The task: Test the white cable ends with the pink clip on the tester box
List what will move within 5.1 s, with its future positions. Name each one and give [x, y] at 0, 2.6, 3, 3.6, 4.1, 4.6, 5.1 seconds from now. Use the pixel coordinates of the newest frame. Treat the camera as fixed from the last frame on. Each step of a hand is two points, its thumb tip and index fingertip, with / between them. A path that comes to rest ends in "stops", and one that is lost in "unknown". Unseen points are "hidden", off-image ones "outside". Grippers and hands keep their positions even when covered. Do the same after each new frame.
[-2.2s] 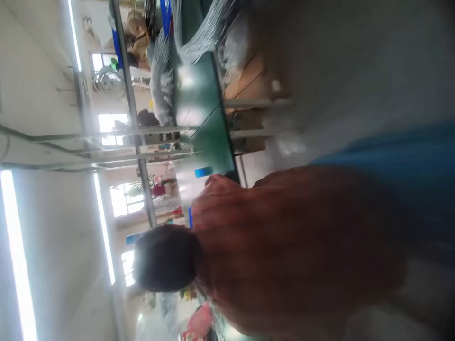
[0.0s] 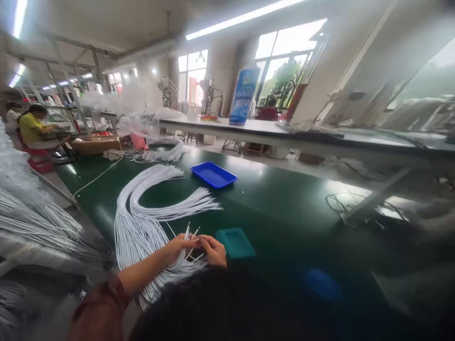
bunch of white cables: [184, 248] [185, 238] [185, 243] [184, 250] stops
pink test clip: [197, 242] [200, 240] [199, 239] [205, 238] [205, 238] hidden hidden
right hand: [200, 234]/[194, 235] [203, 239]/[202, 242] [209, 237]/[206, 242] [218, 232]/[216, 222] [210, 230]/[208, 228] [204, 233]/[204, 235] [202, 235]/[202, 236]

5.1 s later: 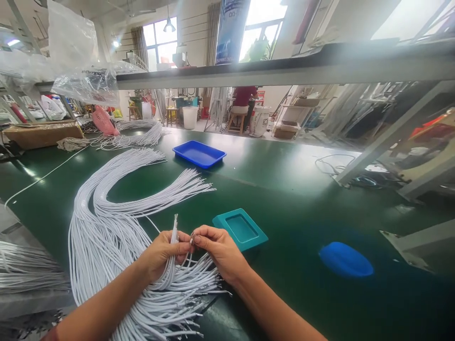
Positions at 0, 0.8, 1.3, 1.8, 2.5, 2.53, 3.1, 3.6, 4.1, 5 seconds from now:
bunch of white cables: [171, 260] [170, 258] [172, 256] [172, 257] [174, 257] [174, 258] [172, 258] [173, 262] [174, 239] [172, 257]
left hand: [191, 244]/[190, 245] [190, 241]/[188, 246] [192, 238]/[189, 242] [190, 241]/[191, 230] [191, 248]/[188, 240] [191, 247]/[188, 240] [188, 245]/[186, 236] [190, 253]/[195, 250] [190, 249]/[189, 252] [190, 245]/[191, 246]
right hand: [194, 237]/[194, 239] [194, 235]/[191, 237] [196, 235]/[193, 239] [203, 238]/[200, 235] [202, 237]/[204, 241] [202, 238]/[204, 241] [214, 223]/[212, 208] [208, 226]/[203, 223] [191, 243]/[193, 242] [196, 240]/[193, 234]

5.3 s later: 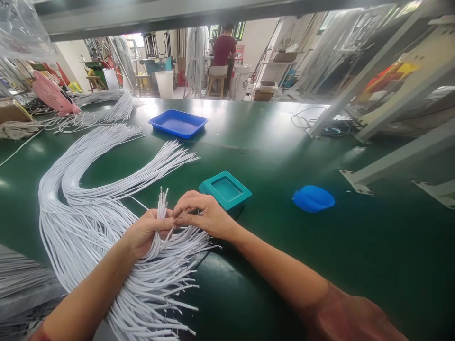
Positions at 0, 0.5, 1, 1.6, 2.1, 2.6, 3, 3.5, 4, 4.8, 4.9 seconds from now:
bunch of white cables: [159, 232] [159, 233] [160, 232] [160, 233] [161, 233] [162, 233] [160, 233] [160, 225] [161, 222] [158, 231] [159, 232]
left hand: [176, 221]/[176, 225] [175, 214]/[176, 218] [177, 213]/[177, 219] [177, 219]/[175, 208] [177, 220]/[175, 210] [178, 222]/[176, 214] [176, 220]/[173, 212] [177, 223]/[185, 220] [177, 224]/[177, 220] stops
right hand: [178, 221]/[175, 213] [179, 206]/[176, 209] [181, 207]/[180, 211] [194, 207]/[189, 207] [188, 207]/[196, 213] [191, 206]/[192, 208] [200, 190]/[197, 177] [189, 199]/[186, 202] [177, 214]/[179, 214] stops

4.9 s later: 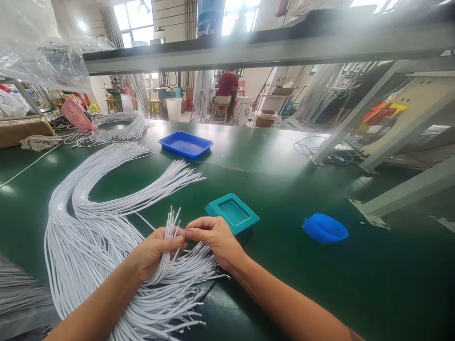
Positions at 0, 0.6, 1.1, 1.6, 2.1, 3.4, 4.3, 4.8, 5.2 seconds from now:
bunch of white cables: [166, 252] [167, 235] [169, 239] [166, 248] [167, 255] [171, 249] [168, 250] stops
left hand: [185, 239]/[184, 240] [186, 232]/[185, 237] [185, 237]/[187, 222] [183, 234]/[181, 225] [183, 241]/[182, 233] [190, 249]/[195, 246] [185, 241]/[184, 245] [184, 237]/[181, 241] [185, 234]/[183, 239]
right hand: [186, 232]/[187, 231] [187, 226]/[184, 230] [185, 229]/[186, 233] [196, 226]/[193, 222] [195, 230]/[194, 231] [196, 223]/[193, 225] [188, 243]/[183, 225] [188, 227]/[183, 229] [190, 230]/[187, 238]

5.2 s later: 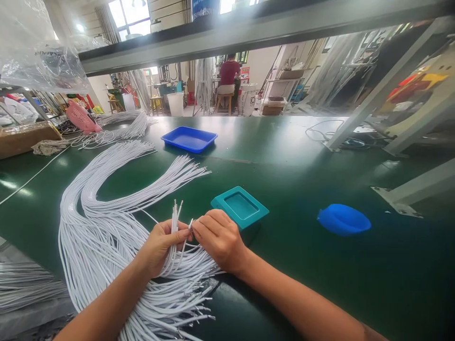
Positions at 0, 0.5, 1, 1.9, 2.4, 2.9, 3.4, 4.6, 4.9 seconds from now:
bunch of white cables: [173, 246] [172, 249] [175, 247] [172, 248] [171, 245] [171, 234] [173, 245] [172, 238] [173, 238]
left hand: [190, 230]/[189, 236] [188, 232]/[188, 222] [190, 237]/[188, 229] [188, 237]/[187, 230] [187, 234]/[192, 229] [187, 221]/[191, 217] [193, 230]/[193, 233] [191, 230]/[189, 230] [191, 230]/[191, 216]
right hand: [195, 227]/[193, 234] [205, 227]/[199, 225] [202, 224]/[204, 227] [214, 206]/[213, 191] [211, 207]/[203, 206] [202, 218]/[202, 221] [198, 221]/[196, 225] [196, 226]/[193, 231] [196, 222]/[195, 227]

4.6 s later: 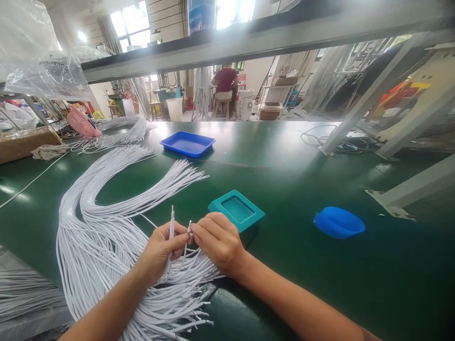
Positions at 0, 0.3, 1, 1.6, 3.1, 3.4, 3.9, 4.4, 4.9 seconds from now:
bunch of white cables: [171, 242] [171, 242] [171, 253] [171, 254] [174, 240] [172, 240] [171, 241] [171, 235] [169, 238]
left hand: [189, 234]/[188, 234] [190, 234]/[189, 220] [189, 242]/[187, 235] [187, 243]/[183, 233] [188, 240]/[187, 239] [185, 238]/[185, 241] [187, 240]/[187, 244] [188, 237]/[185, 239] [187, 235]/[191, 223]
right hand: [194, 230]/[191, 235] [195, 226]/[193, 231] [199, 229]/[201, 232] [212, 210]/[208, 196] [189, 234]/[190, 235] [189, 235]/[186, 226] [188, 235]/[189, 234] [189, 228]/[187, 231] [194, 238]/[189, 241]

